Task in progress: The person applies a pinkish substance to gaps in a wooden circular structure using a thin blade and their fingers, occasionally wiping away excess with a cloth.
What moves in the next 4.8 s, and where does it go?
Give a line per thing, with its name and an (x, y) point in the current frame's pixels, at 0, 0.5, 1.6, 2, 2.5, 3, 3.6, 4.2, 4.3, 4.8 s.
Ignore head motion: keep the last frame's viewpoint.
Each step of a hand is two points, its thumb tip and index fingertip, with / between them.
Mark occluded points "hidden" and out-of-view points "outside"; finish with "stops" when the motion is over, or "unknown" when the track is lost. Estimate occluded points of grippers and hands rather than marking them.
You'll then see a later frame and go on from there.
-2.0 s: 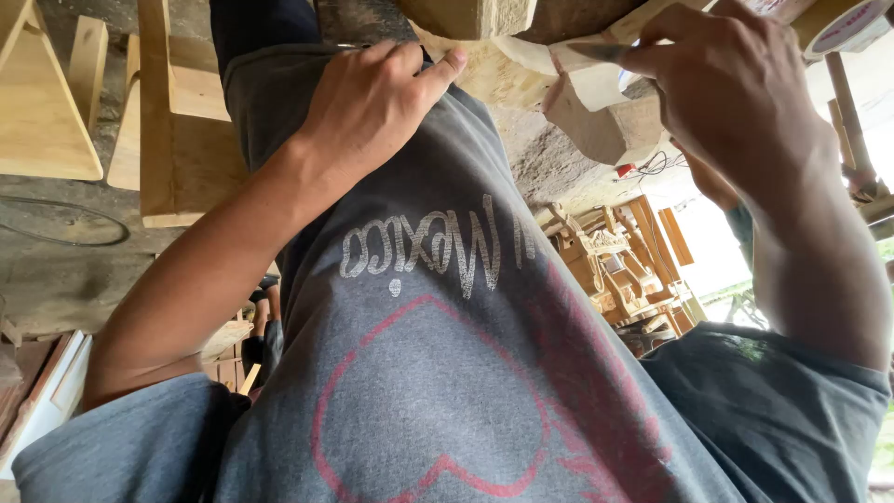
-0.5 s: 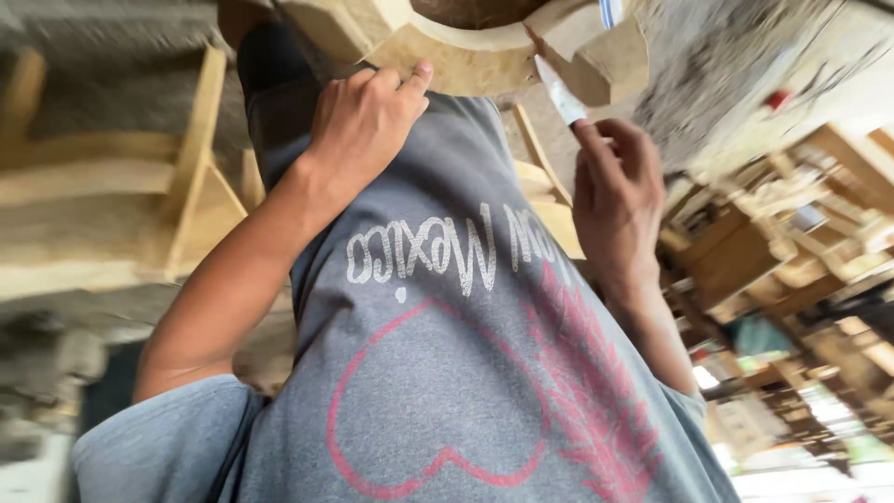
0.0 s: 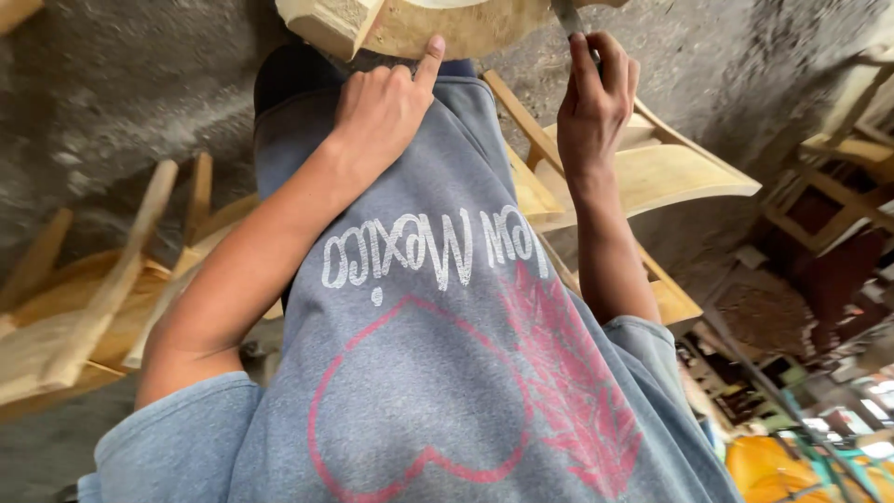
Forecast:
thin-bladed knife: (567, 17) (609, 18) outside outside stops
left hand: (408, 87)/(439, 28) (396, 58)/outside outside outside outside outside outside outside outside outside
right hand: (578, 55)/(577, 31) (635, 70)/(643, 46) outside outside unknown

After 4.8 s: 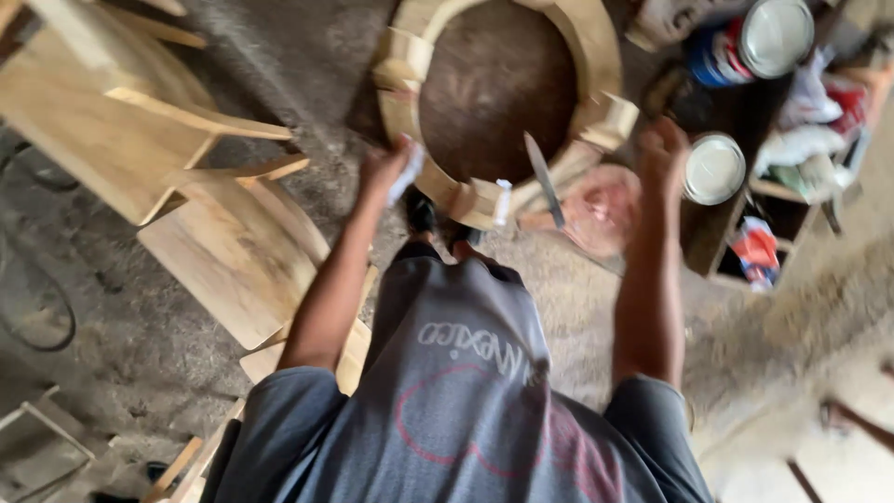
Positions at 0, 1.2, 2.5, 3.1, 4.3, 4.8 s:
thin-bladed knife: (545, 179) (545, 179) (545, 179) (545, 179) (572, 156) (647, 173)
translucent white plastic sheet: (405, 170) (385, 181) (381, 227) (458, 191) (512, 238) (518, 197)
left hand: (418, 141)/(413, 158) (387, 160)/(395, 162) (366, 214)/(371, 206) (439, 173)/(446, 164) (524, 206)/(536, 211) (516, 178)/(514, 174)
right hand: (645, 128)/(649, 132) (601, 83)/(617, 71) (642, 213)/(641, 191) (619, 204)/(619, 189) (605, 202)/(609, 197) (653, 211)/(665, 197)

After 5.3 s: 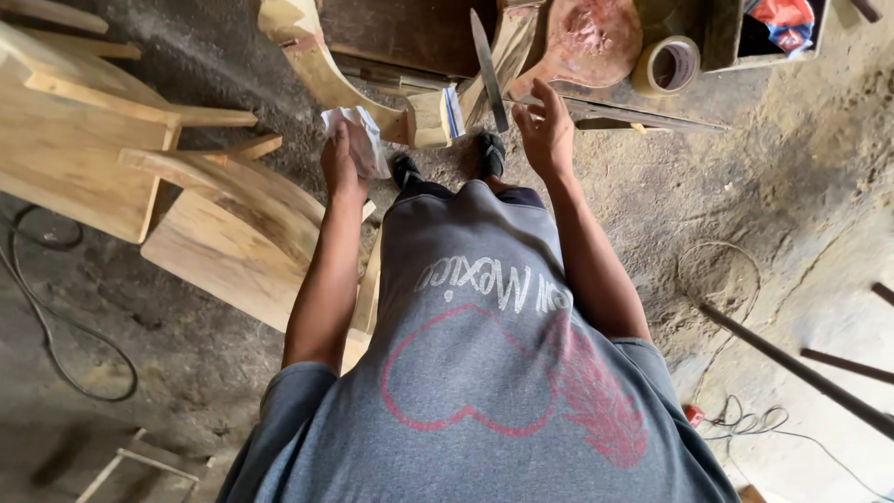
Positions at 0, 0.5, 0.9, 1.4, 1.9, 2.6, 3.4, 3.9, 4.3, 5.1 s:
thin-bladed knife: (489, 73) (485, 66) (484, 60) (501, 43) stops
translucent white plastic sheet: (358, 140) (358, 130) (355, 126) (343, 129) (349, 136) (368, 122) (387, 142) (386, 132) (365, 130) (357, 171)
roll of brown packing tape: (668, 66) (668, 66) (668, 66) (668, 66) (668, 66) (668, 66) outside outside stops
left hand: (340, 122)/(348, 116) (338, 108)/(347, 114) (334, 104)/(343, 112) (323, 105)/(331, 110) (332, 113)/(340, 124) (348, 102)/(356, 102) (368, 117)/(373, 112) (367, 111)/(372, 102) (349, 109)/(362, 111) (333, 163)/(345, 160)
right hand: (516, 109)/(536, 81) (501, 104)/(517, 81) (504, 75)/(510, 71) outside outside outside/(620, 3) (774, 35)/(783, 33) (649, 47)/(667, 33) (568, 93)/(551, 80) (571, 84)/(568, 57)

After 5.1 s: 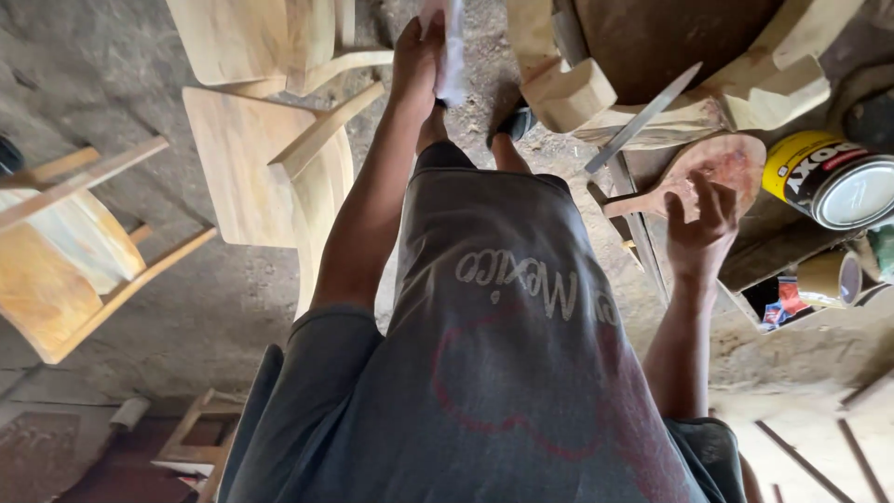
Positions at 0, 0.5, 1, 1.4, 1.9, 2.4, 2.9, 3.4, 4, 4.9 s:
translucent white plastic sheet: (448, 49) (504, 87) (545, 122) (567, 85) (581, 143) (603, 183) (603, 202) (594, 172) (599, 154) (609, 117)
left hand: (438, 16)/(448, 25) (497, 68)/(500, 61) (531, 96)/(522, 95) (543, 83)/(530, 41) (602, 144)/(611, 112) (646, 153)/(642, 138) (672, 163)/(660, 153) (654, 114)/(641, 108) (661, 81)/(644, 76) (653, 42)/(647, 39)
right hand: (670, 195)/(694, 176) (630, 146)/(642, 114) (605, 85)/(609, 87) (605, 107)/(605, 100) (605, 138)/(612, 118) (726, 211)/(772, 184) (670, 177)/(686, 167) (642, 158)/(694, 117) (647, 150)/(679, 112) (826, 341)/(828, 334)

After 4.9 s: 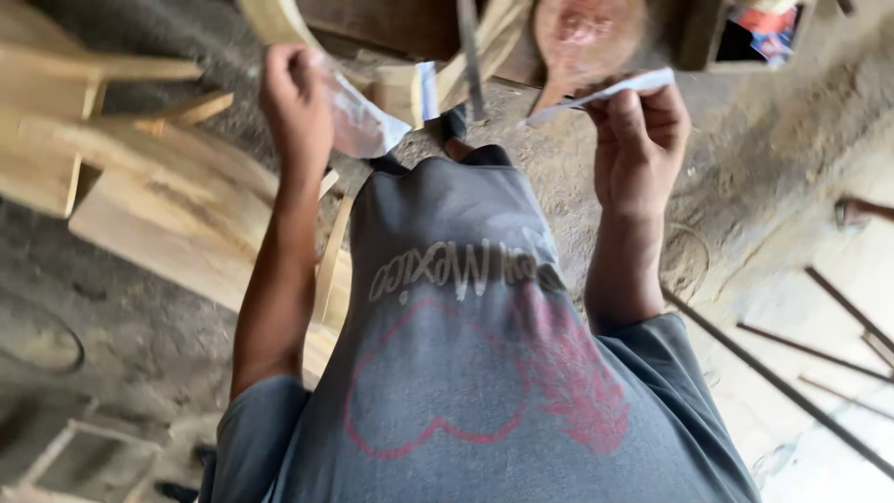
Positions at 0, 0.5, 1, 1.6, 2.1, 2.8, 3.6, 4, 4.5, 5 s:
translucent white plastic sheet: (358, 117) (519, 177) (559, 176) (505, 217) (474, 175) (446, 164) (488, 161) (499, 153) (483, 170) (468, 191)
white plastic strip with blue stripes: (603, 95) (663, 136) (571, 108) (497, 88) (438, 94) (377, 104) (375, 96) (374, 91) (374, 102) (381, 99)
left hand: (313, 53)/(311, 54) (537, 96)/(548, 88) (554, 86)/(549, 111) (490, 153)/(436, 113) (423, 114)/(424, 106) (370, 120)/(381, 113) (429, 97)/(366, 120) (438, 86)/(373, 107) (429, 99)/(370, 117) (435, 119)/(368, 140)
right hand: (625, 94)/(621, 88) (665, 118)/(662, 123) (615, 113)/(610, 86) (516, 72)/(511, 56) (449, 72)/(454, 64) (381, 104)/(383, 86) (379, 102)/(398, 88) (378, 107)/(393, 93) (379, 118)/(392, 101) (380, 91)/(389, 62)

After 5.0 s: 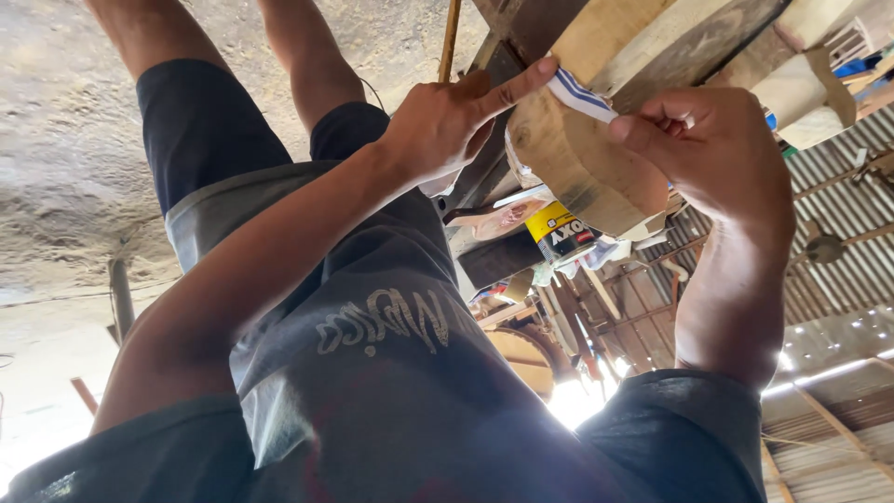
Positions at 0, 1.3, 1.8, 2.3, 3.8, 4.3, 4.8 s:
white plastic strip with blue stripes: (581, 98) (579, 103) (566, 116) (545, 87) (537, 119) (567, 111) (560, 112)
left hand: (500, 115)/(542, 70) (499, 114)/(536, 81) (500, 94)/(539, 102) (514, 98)/(543, 55) (457, 86)/(522, 125) (537, 106)/(516, 82) (481, 68)/(494, 54)
right hand: (617, 130)/(632, 139) (662, 104)/(658, 103) (670, 112)/(598, 121) (550, 176)/(551, 85) (656, 150)/(638, 127) (640, 136)/(640, 114) (632, 137)/(623, 129)

